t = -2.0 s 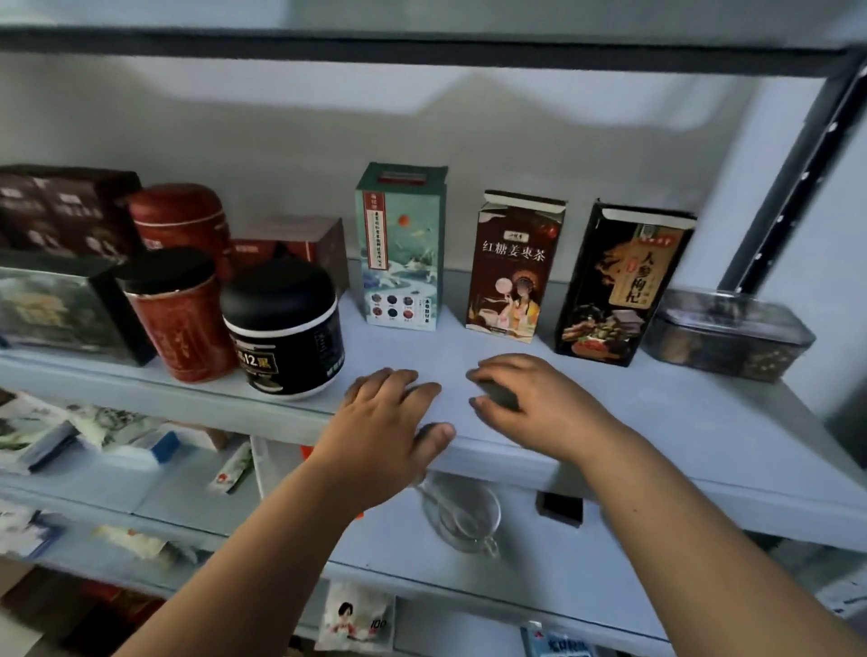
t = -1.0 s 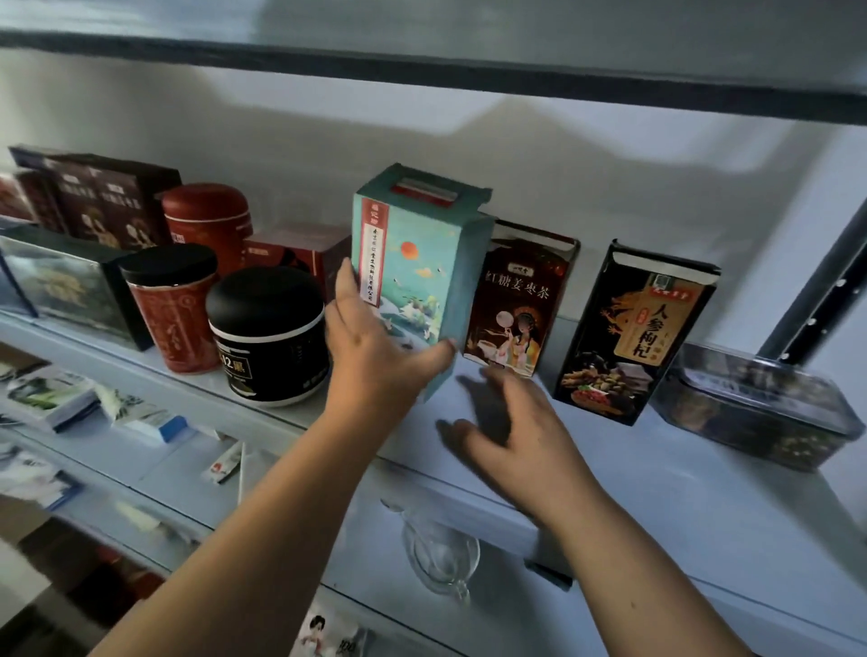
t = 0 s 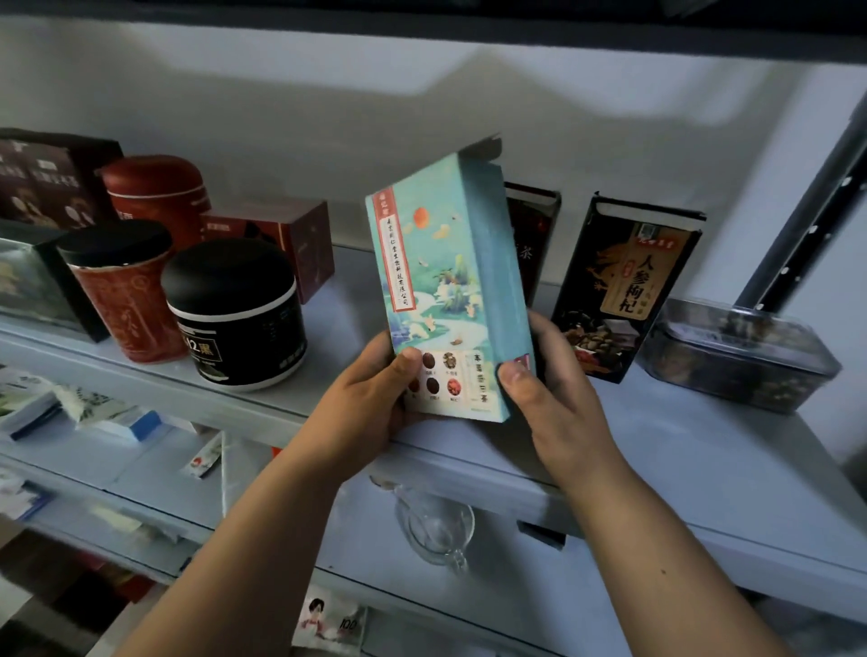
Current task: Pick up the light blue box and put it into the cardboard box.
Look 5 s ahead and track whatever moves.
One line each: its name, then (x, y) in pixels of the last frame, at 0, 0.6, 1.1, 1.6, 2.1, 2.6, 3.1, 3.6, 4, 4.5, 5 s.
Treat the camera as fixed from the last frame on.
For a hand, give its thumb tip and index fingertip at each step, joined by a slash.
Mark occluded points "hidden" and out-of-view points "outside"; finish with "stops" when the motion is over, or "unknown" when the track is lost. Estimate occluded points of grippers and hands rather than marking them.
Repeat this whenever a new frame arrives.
light blue tea box: (451, 287) (444, 290) (413, 297) (414, 291) (431, 306) (480, 336) (486, 331) (476, 338) (483, 344) (428, 347) (383, 345)
left hand: (417, 353)/(432, 339) (414, 350)/(409, 305) (360, 314)/(423, 316) (369, 336)/(395, 318) (390, 336)/(416, 326) (440, 404)/(414, 342) (433, 405)/(415, 374) (435, 411)/(421, 350) (444, 407)/(420, 317) (376, 256)/(401, 281) (350, 235)/(360, 282)
right hand: (497, 366)/(500, 312) (456, 413)/(474, 308) (468, 379)/(478, 324) (474, 370)/(479, 308) (472, 379)/(497, 358) (472, 381)/(492, 325) (548, 297)/(512, 253) (555, 288)/(496, 267) (492, 352)/(515, 274) (512, 335)/(475, 320) (429, 434)/(479, 275)

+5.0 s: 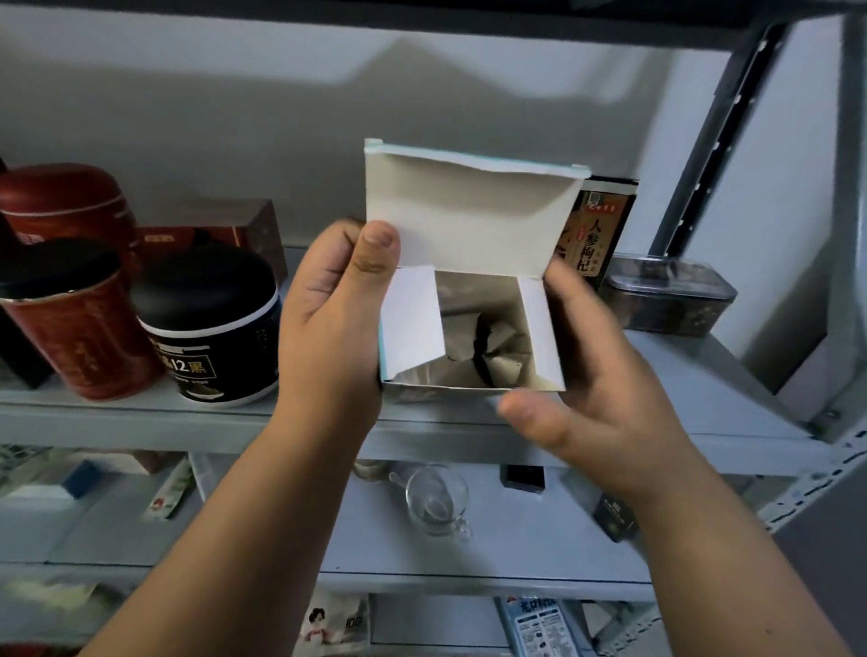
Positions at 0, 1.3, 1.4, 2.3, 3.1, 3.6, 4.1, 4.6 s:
light blue tea box: (470, 312) (453, 315) (465, 317) outside hidden hidden hidden hidden
left hand: (392, 222)/(408, 265) (423, 378)/(405, 307) (424, 373)/(409, 308) outside unknown
right hand: (498, 387)/(519, 244) (468, 374)/(500, 307) (477, 380)/(505, 314) outside unknown

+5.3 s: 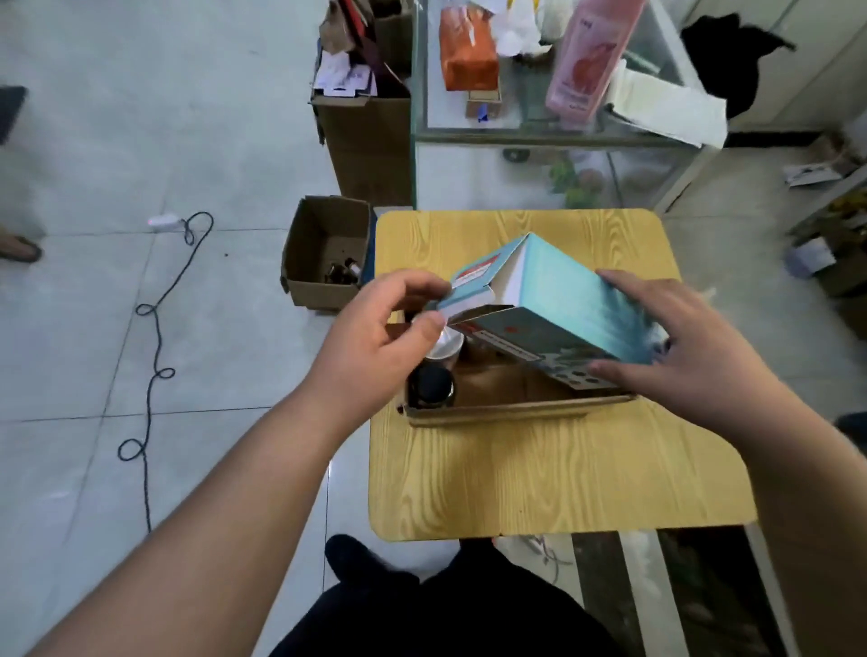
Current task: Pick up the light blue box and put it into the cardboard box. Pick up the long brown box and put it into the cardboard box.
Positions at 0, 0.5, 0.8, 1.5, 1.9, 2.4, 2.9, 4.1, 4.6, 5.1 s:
light blue tea box: (549, 312) (542, 359) (522, 378) (526, 380) (529, 373) (529, 373) hidden hidden hidden hidden
left hand: (437, 311)/(448, 283) (467, 373)/(479, 353) (493, 384)/(482, 350) (522, 413)/(498, 381) (446, 444)/(415, 385) outside unknown
right hand: (589, 369)/(597, 273) (581, 380)/(549, 307) (563, 383)/(539, 359) (555, 414)/(549, 382) (474, 442)/(446, 386) outside unknown

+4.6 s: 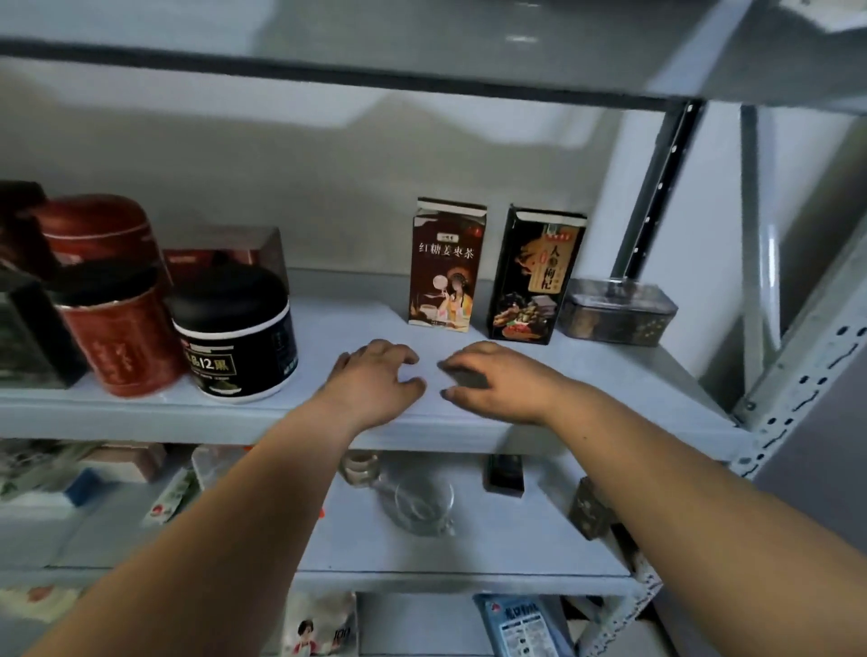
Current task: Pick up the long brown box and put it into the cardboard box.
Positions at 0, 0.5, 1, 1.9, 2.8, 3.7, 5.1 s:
long brown tea box: (446, 265) (450, 259) (418, 239) (409, 235) (411, 237) (418, 234) (418, 230)
left hand: (422, 375)/(416, 359) (456, 301)/(409, 273) (402, 254)/(392, 251) (365, 257)/(385, 259) (395, 277)/(384, 253) (368, 256)/(380, 258) (370, 260)/(383, 258)
right hand: (442, 390)/(440, 356) (454, 371)/(444, 350) (421, 353)/(422, 310) (398, 304)/(421, 263) (407, 285)/(420, 262) (399, 288)/(414, 257) (405, 283)/(422, 243)

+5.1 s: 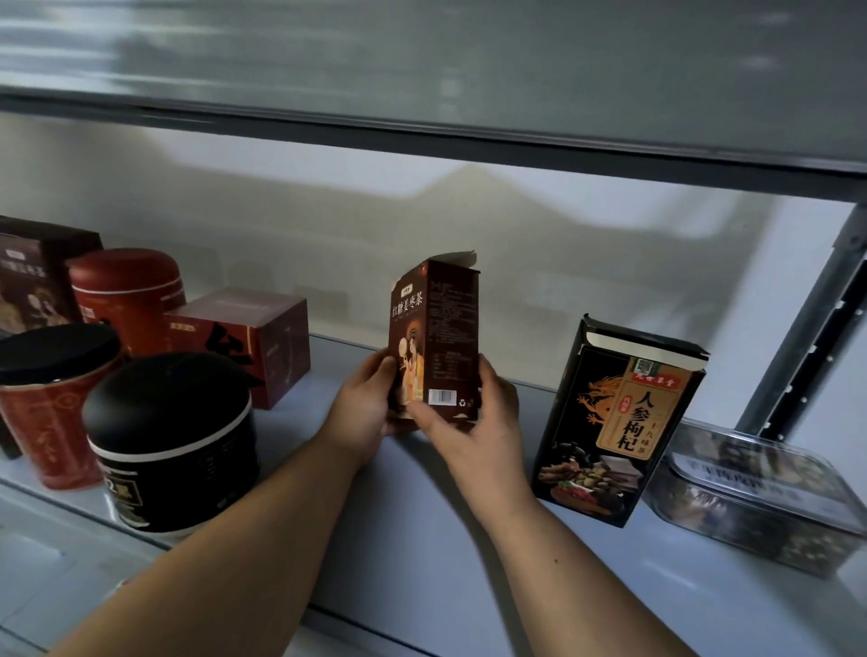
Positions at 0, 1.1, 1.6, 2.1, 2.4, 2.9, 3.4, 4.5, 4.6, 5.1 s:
long brown tea box: (435, 341) (428, 365) (425, 366) (434, 369) (401, 385) (400, 390) (406, 405) hidden hidden hidden
left hand: (392, 356)/(411, 355) (351, 321)/(387, 319) (353, 323)/(397, 322) (402, 364)/(404, 332) (390, 416)/(379, 344) (363, 410)/(351, 355) (359, 415)/(367, 362) unknown
right hand: (413, 405)/(453, 349) (387, 440)/(464, 351) (386, 444)/(465, 351) (414, 398)/(461, 351) (444, 379)/(432, 376) (426, 415)/(435, 369) (419, 452)/(451, 405) unknown

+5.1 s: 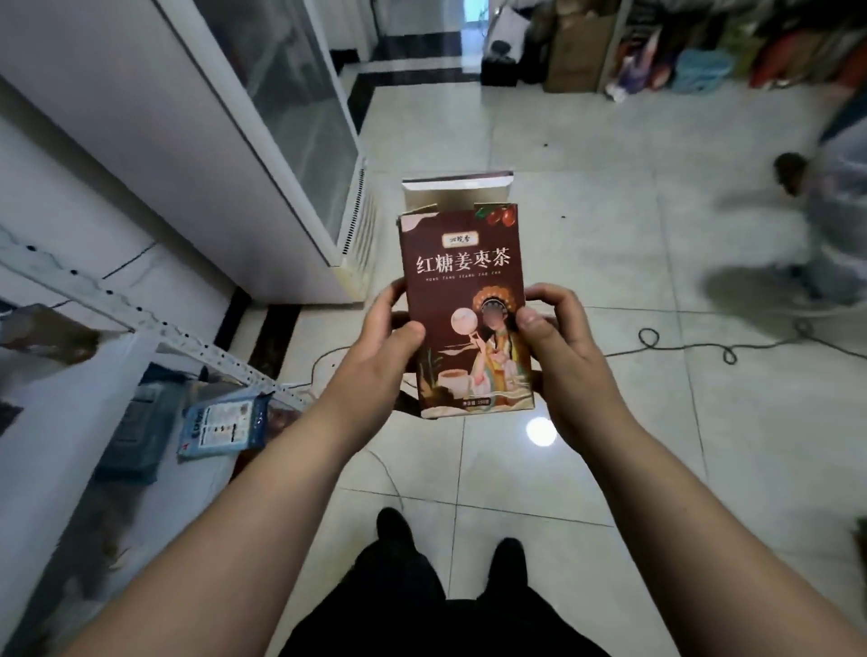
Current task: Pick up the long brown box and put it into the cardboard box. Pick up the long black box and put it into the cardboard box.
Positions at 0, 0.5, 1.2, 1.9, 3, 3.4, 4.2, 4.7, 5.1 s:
long brown tea box: (467, 306) (677, 457) outside hidden outside outside hidden hidden hidden
left hand: (420, 313)/(412, 273) (624, 415)/(647, 385) outside outside outside outside outside/(773, 638) (271, 512)/(263, 423) (75, 458)/(31, 403)
right hand: (520, 310)/(518, 295) (741, 506)/(741, 474) outside unknown

